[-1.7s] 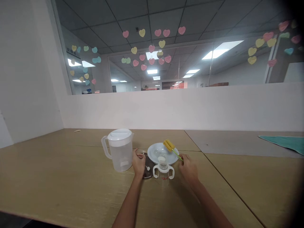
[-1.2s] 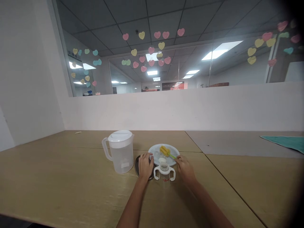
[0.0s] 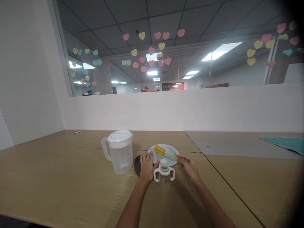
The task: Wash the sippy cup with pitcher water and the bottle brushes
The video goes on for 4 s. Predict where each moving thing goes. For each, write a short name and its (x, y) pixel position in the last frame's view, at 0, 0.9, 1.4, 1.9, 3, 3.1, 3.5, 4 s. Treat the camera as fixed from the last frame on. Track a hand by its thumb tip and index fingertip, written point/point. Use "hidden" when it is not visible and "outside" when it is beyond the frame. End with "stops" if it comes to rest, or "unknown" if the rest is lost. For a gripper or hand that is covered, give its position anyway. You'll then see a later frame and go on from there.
clear dome cap: (155, 157) (156, 154) (157, 156) (142, 156) (144, 160) stops
left hand: (158, 161)/(154, 153) (152, 157)/(155, 149) (156, 159)/(154, 149) (144, 154)/(138, 148) (145, 161)/(146, 156) (145, 162)/(147, 155) (145, 161)/(146, 152) (143, 164)/(147, 152)
right hand: (178, 156)/(178, 156) (180, 156)/(180, 153) (182, 156)/(182, 152) (187, 155)/(187, 154) (185, 156)/(186, 154) stops

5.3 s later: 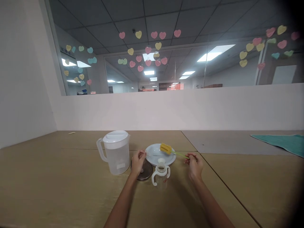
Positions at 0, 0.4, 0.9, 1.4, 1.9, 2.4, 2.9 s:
white screw collar ring: (161, 161) (161, 161) (161, 161) (161, 161) (161, 161) (159, 161) (161, 153)
left hand: (145, 153)/(145, 155) (143, 160)/(141, 154) (144, 161)/(140, 158) (141, 168)/(143, 164) (144, 164)/(146, 160) (159, 159)/(160, 159) (159, 152)/(159, 153)

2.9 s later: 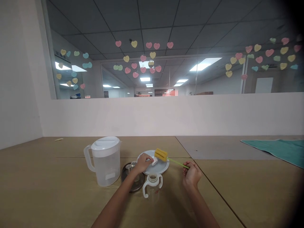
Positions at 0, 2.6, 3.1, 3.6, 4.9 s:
clear sippy cup with white handles: (153, 187) (153, 187) (153, 187) (153, 187) (155, 180)
white screw collar ring: (154, 161) (136, 170) (137, 174) (137, 177) (133, 178)
left hand: (153, 159)/(153, 161) (137, 171)/(136, 166) (138, 178)/(137, 168) (138, 178)/(137, 167) (161, 187)/(155, 174)

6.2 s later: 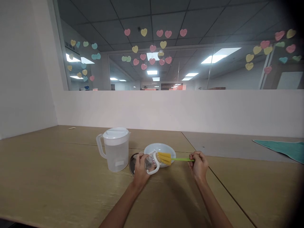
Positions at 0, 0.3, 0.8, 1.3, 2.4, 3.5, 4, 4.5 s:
yellow sponge bottle brush with green handle: (172, 159) (169, 166) (172, 163) (169, 165) (175, 161) hidden (184, 157) (182, 161)
clear sippy cup with white handles: (151, 163) (160, 169) (161, 166) (161, 168) (161, 165) (146, 156) (145, 157) (145, 153)
left hand: (151, 164)/(149, 156) (157, 172)/(158, 162) (160, 170)/(158, 159) (162, 172)/(159, 160) (161, 172)/(165, 163) (145, 159)/(152, 156) (143, 160)/(150, 158) (149, 157)/(142, 152)
right hand: (192, 155)/(195, 157) (186, 156)/(187, 158) (194, 156)/(197, 157) (186, 156)/(187, 156) (197, 155)/(198, 155) unknown

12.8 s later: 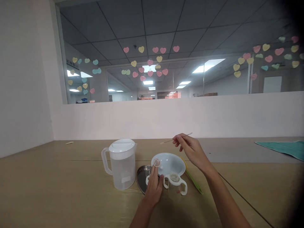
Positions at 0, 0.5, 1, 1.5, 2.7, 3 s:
thin wire straw brush: (176, 139) (164, 154) (162, 157) (163, 159) (158, 161) (160, 159)
left hand: (162, 175)/(158, 163) (162, 176)/(160, 165) (162, 176)/(162, 166) (162, 178)/(163, 166) (165, 182)/(165, 168) (165, 181)/(161, 165)
right hand: (179, 136)/(173, 141) (164, 147)/(165, 158) (160, 150)/(162, 159) (162, 150)/(163, 158) (156, 158)/(158, 164) (158, 157)/(161, 163)

